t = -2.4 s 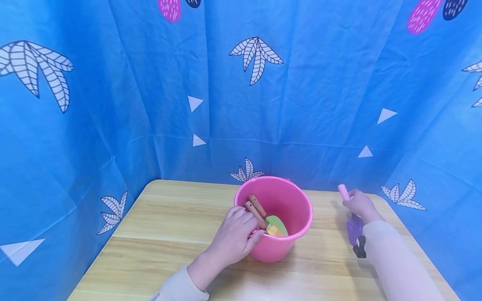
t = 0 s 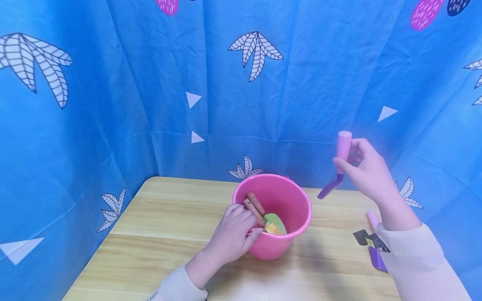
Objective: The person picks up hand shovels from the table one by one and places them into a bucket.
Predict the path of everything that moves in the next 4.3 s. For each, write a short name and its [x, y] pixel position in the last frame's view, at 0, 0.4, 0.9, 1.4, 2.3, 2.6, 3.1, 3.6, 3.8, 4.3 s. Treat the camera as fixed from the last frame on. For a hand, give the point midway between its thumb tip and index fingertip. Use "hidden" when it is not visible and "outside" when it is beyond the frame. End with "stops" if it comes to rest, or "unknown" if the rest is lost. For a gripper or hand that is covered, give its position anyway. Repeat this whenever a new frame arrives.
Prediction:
purple hand shovel with pink handle: [340, 168] [333, 169] [318, 179] [299, 199] [291, 211] [288, 214] [284, 217] [267, 221] stops
right hand: [338, 152] [329, 153] [312, 164] [292, 186] [281, 204] [279, 211] [277, 213] stops

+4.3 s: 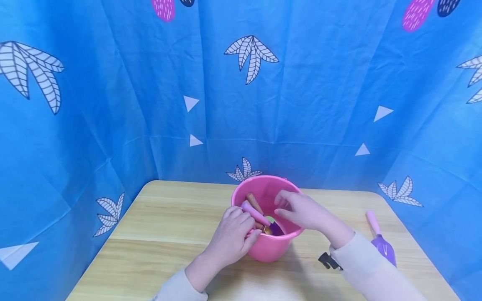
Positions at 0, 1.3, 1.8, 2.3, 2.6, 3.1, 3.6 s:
right hand: [273, 212] [310, 190] [321, 189] [332, 189] [339, 188] [348, 191] [353, 194]

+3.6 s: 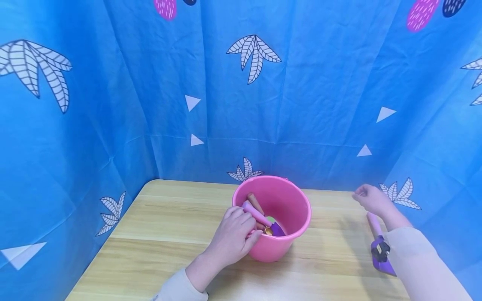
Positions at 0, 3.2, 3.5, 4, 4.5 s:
purple hand shovel with pink handle: [380, 239] [377, 234] [375, 230] [373, 225] [372, 221]
right hand: [353, 195] [367, 210] [366, 207] [364, 200] [362, 197]

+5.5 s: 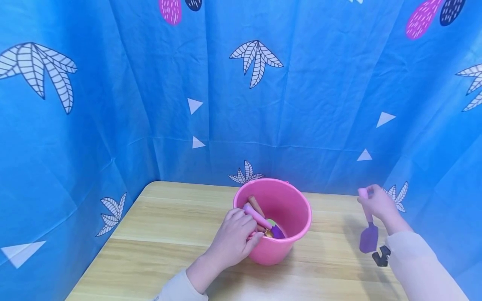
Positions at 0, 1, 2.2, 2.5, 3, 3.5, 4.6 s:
purple hand shovel with pink handle: [370, 221] [367, 218] [362, 202] [361, 197] [360, 193] [354, 186] [331, 184]
right hand: [361, 195] [362, 193] [363, 177] [362, 172] [362, 165] [359, 159] [333, 156]

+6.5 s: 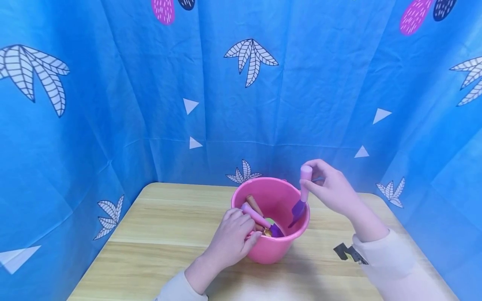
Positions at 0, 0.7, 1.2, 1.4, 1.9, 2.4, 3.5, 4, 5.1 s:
purple hand shovel with pink handle: [304, 199] [299, 208] [294, 212] [293, 213] [289, 217] [287, 218] [277, 217] [268, 216] [268, 216]
right hand: [300, 176] [293, 187] [286, 191] [284, 193] [278, 201] [274, 201] [266, 207] [266, 208] [272, 219]

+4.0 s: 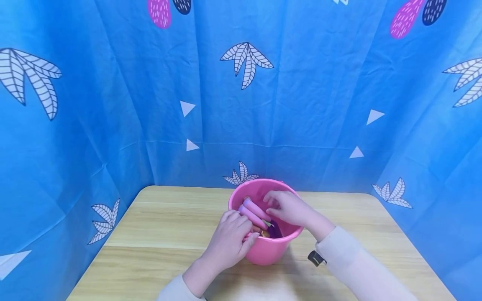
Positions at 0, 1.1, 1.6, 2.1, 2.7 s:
right hand: [263, 208] [269, 219] [268, 245] [268, 245] unknown

